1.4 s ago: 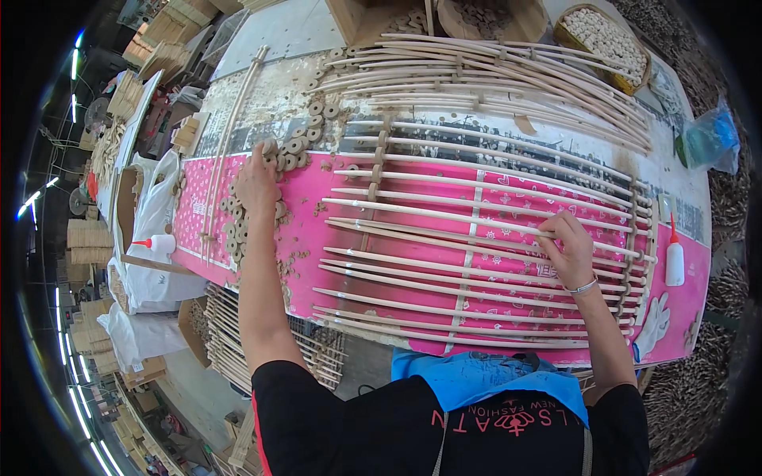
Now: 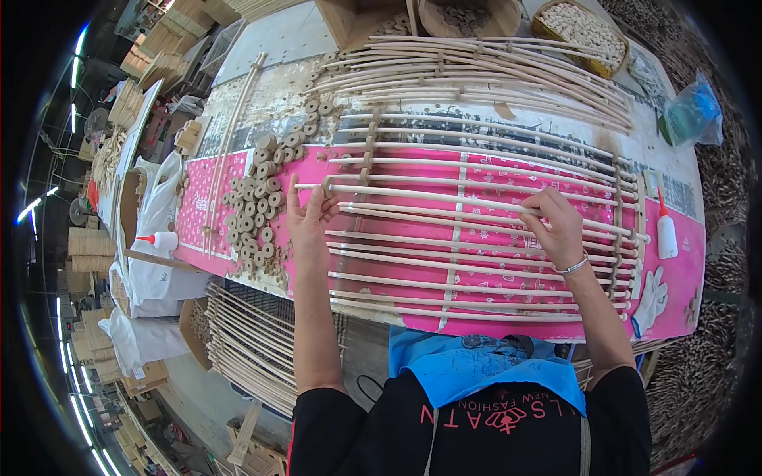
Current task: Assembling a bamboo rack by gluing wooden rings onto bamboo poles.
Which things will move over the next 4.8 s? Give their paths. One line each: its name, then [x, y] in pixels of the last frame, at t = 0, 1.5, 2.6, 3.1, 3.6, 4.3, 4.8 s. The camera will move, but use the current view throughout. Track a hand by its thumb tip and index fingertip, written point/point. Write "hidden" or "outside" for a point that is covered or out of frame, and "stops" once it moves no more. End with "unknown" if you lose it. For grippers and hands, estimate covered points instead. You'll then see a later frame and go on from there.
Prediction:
bamboo pole: [470, 183] [470, 183] [470, 183] [499, 196] [515, 185] [283, 164] [242, 393]
bamboo pole: [469, 200] [474, 198] [492, 202] [504, 218] [521, 210] [290, 174] [242, 392]
bamboo pole: [468, 217] [468, 217] [468, 217] [495, 233] [521, 229] [474, 226] [427, 223]
brown wooden ring: [329, 187] [353, 190] [371, 189] [369, 207] hidden hidden hidden
left hand: [318, 187]/[301, 173] [352, 202]/[349, 180] [462, 205]/[470, 187] [443, 204]/[450, 193] [399, 188]/[408, 166] [264, 271]/[260, 260] [265, 402]/[262, 403]
right hand: [524, 212]/[529, 207] [518, 208]/[521, 200] [525, 211]/[527, 204] [511, 231]/[511, 224] [503, 238]/[503, 232] [517, 279]/[510, 270] [425, 277]/[416, 277]

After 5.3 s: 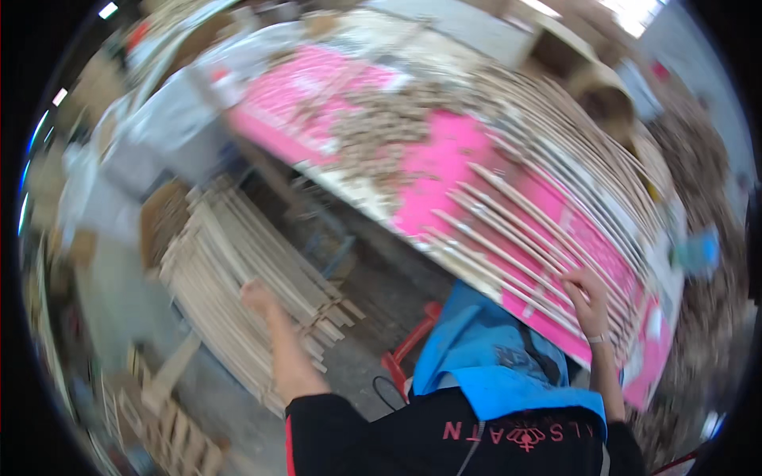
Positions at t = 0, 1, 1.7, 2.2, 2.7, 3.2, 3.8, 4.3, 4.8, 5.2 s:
bamboo pole: [550, 232] [537, 242] [539, 241] [541, 238] [538, 236] [544, 239] [544, 235] [542, 235] [541, 229] [541, 229]
brown wooden ring: hidden [420, 134] [444, 122] [473, 139] [491, 153] [489, 153] [515, 162] stops
left hand: [260, 275]/[257, 277] [412, 148]/[409, 126] [436, 129]/[432, 126] [458, 136]/[462, 139] [478, 150]/[478, 155] [475, 146]/[474, 150] [494, 173]/[509, 150] [496, 175]/[508, 159] [469, 156]/[475, 136] [410, 125]/[418, 108]
right hand: [570, 285]/[566, 281] [584, 266]/[585, 263] [596, 262]/[595, 258] [594, 260]/[593, 255] [595, 257]/[596, 252] [589, 245]/[591, 242] [593, 249]/[594, 247] [593, 246]/[594, 246] [599, 256]/[603, 252] [580, 277]/[584, 271]

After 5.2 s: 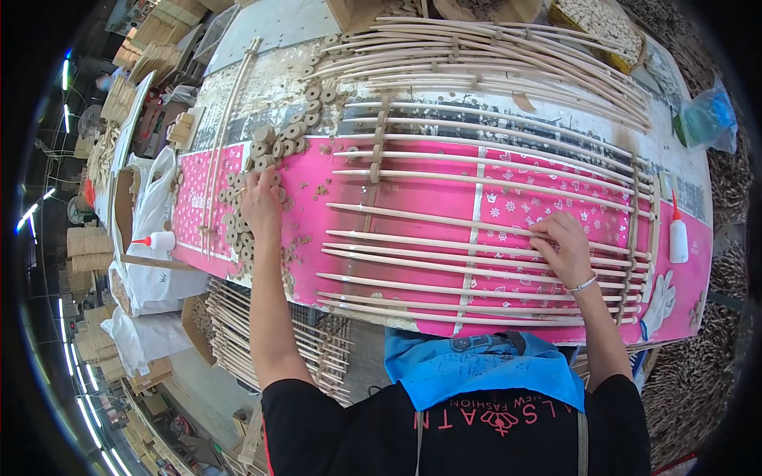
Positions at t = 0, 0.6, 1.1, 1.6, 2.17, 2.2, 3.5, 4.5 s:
bamboo pole: [482, 226] [480, 215] [476, 210] [489, 213] [489, 206] [489, 207] [485, 201] [485, 196]
bamboo pole: [480, 248] [480, 248] [480, 248] [480, 248] [480, 248] [480, 248] [480, 248] [478, 226]
brown wooden ring: [269, 174] [292, 188] [327, 193] [354, 195] [344, 193] [344, 192] [372, 193] [368, 194]
left hand: [276, 188]/[271, 169] [287, 187]/[296, 182] [316, 196]/[327, 189] [333, 200]/[344, 195] [325, 196]/[337, 190] [325, 196]/[337, 190] [364, 206]/[364, 180] [276, 203]/[274, 185]
right hand: [534, 243]/[538, 233] [541, 231]/[541, 223] [541, 228]/[542, 220] [538, 228]/[541, 224] [529, 219]/[535, 213] [529, 219]/[534, 214] [534, 211]/[538, 206] [537, 236]/[538, 228]

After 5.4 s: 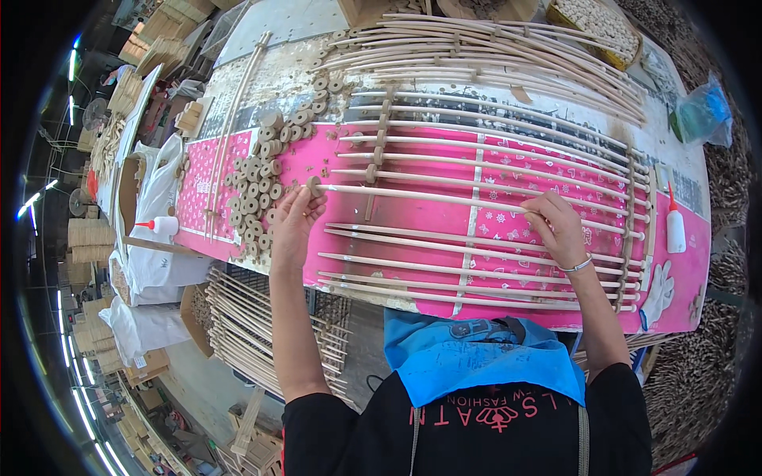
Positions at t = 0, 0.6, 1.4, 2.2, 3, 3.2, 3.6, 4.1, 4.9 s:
bamboo pole: [483, 184] [483, 184] [483, 184] [483, 184] [478, 184] [439, 185] [231, 313] [272, 334] [287, 290]
bamboo pole: [479, 202] [488, 207] [489, 209] [495, 206] [473, 201] [433, 213] [232, 315] [273, 330] [290, 284]
brown wooden ring: [371, 174] [371, 174] [371, 174] [371, 174] [362, 184] [293, 235] hidden hidden hidden
brown wooden ring: [314, 187] [321, 194] [361, 198] hidden [361, 203] [309, 249] hidden hidden hidden
left hand: [303, 189]/[314, 183] [315, 198]/[322, 190] [357, 212]/[356, 180] [398, 209]/[402, 180] [477, 207]/[483, 197] [444, 222]/[443, 213] [253, 351]/[244, 344] [291, 341]/[289, 341] [302, 286]/[296, 290]
right hand: [528, 217]/[527, 207] [515, 212]/[518, 205] [530, 216]/[534, 210] [540, 214]/[544, 207] [573, 249]/[571, 243] [574, 254]/[571, 250] [529, 241]/[524, 239] [518, 240]/[512, 239] [543, 249]/[540, 244]

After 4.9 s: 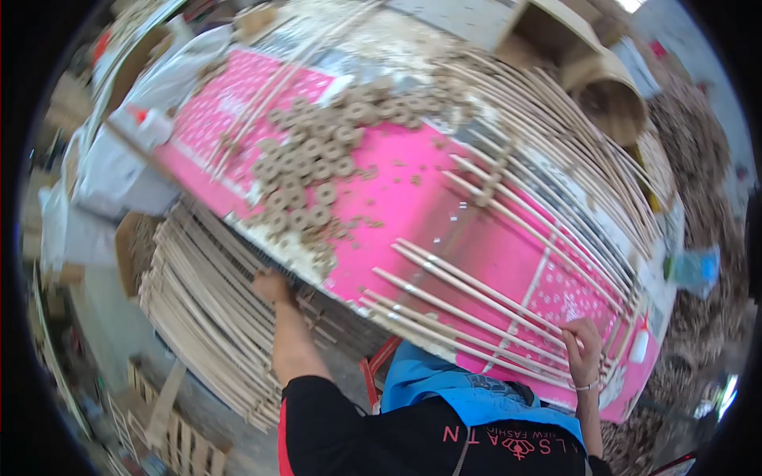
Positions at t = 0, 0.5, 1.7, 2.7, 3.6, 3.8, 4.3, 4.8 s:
bamboo pole: [560, 233] [560, 233] [571, 252] [183, 371] [244, 289] [242, 293] [242, 293] hidden
bamboo pole: [551, 249] [551, 249] [564, 263] [189, 366] [249, 284] [249, 288] [249, 288] hidden
bamboo pole: [506, 302] [506, 302] [506, 302] [506, 302] [506, 302] [506, 302] [511, 298] [524, 288]
brown wooden ring: [483, 199] [483, 199] [458, 199] hidden hidden hidden hidden hidden
brown wooden ring: hidden hidden hidden hidden hidden hidden [325, 168] [368, 166]
left hand: [268, 275]/[258, 275] [240, 275]/[231, 267] [519, 244]/[531, 239] [233, 365]/[222, 356] [241, 288]/[233, 286] [228, 290]/[216, 286] [321, 184]/[335, 158] [373, 173]/[375, 158]
right hand: [564, 331]/[563, 327] [547, 342]/[546, 336] [536, 354]/[536, 348] [496, 350]/[491, 347] [554, 328]/[554, 318] [547, 327]/[548, 319] [546, 320]/[548, 317] [559, 315]/[559, 310]

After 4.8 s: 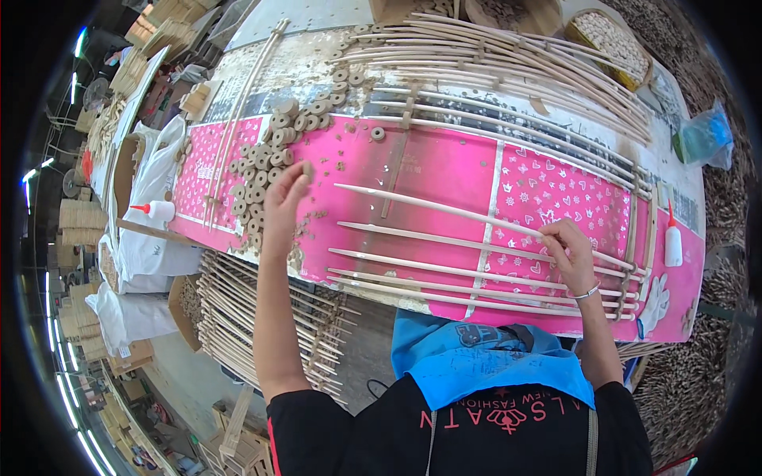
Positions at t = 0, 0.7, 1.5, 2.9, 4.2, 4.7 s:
bamboo pole: [494, 221] [497, 207] [516, 173] [503, 153] stops
bamboo pole: [488, 248] [488, 248] [488, 248] [488, 248] [494, 214] [490, 206]
brown wooden ring: [306, 171] [361, 179] [364, 154] [400, 137] stops
brown wooden ring: hidden hidden hidden hidden [316, 155] [340, 175]
left hand: [305, 176]/[308, 162] [353, 179]/[362, 174] [354, 155]/[361, 149] [315, 150]/[311, 136] [310, 154]/[316, 143] [332, 173]/[332, 156]
right hand: [546, 238]/[544, 233] [546, 226]/[546, 217] [528, 181]/[532, 176] [546, 194]/[548, 187] [550, 237]/[553, 231] [548, 227]/[552, 219]

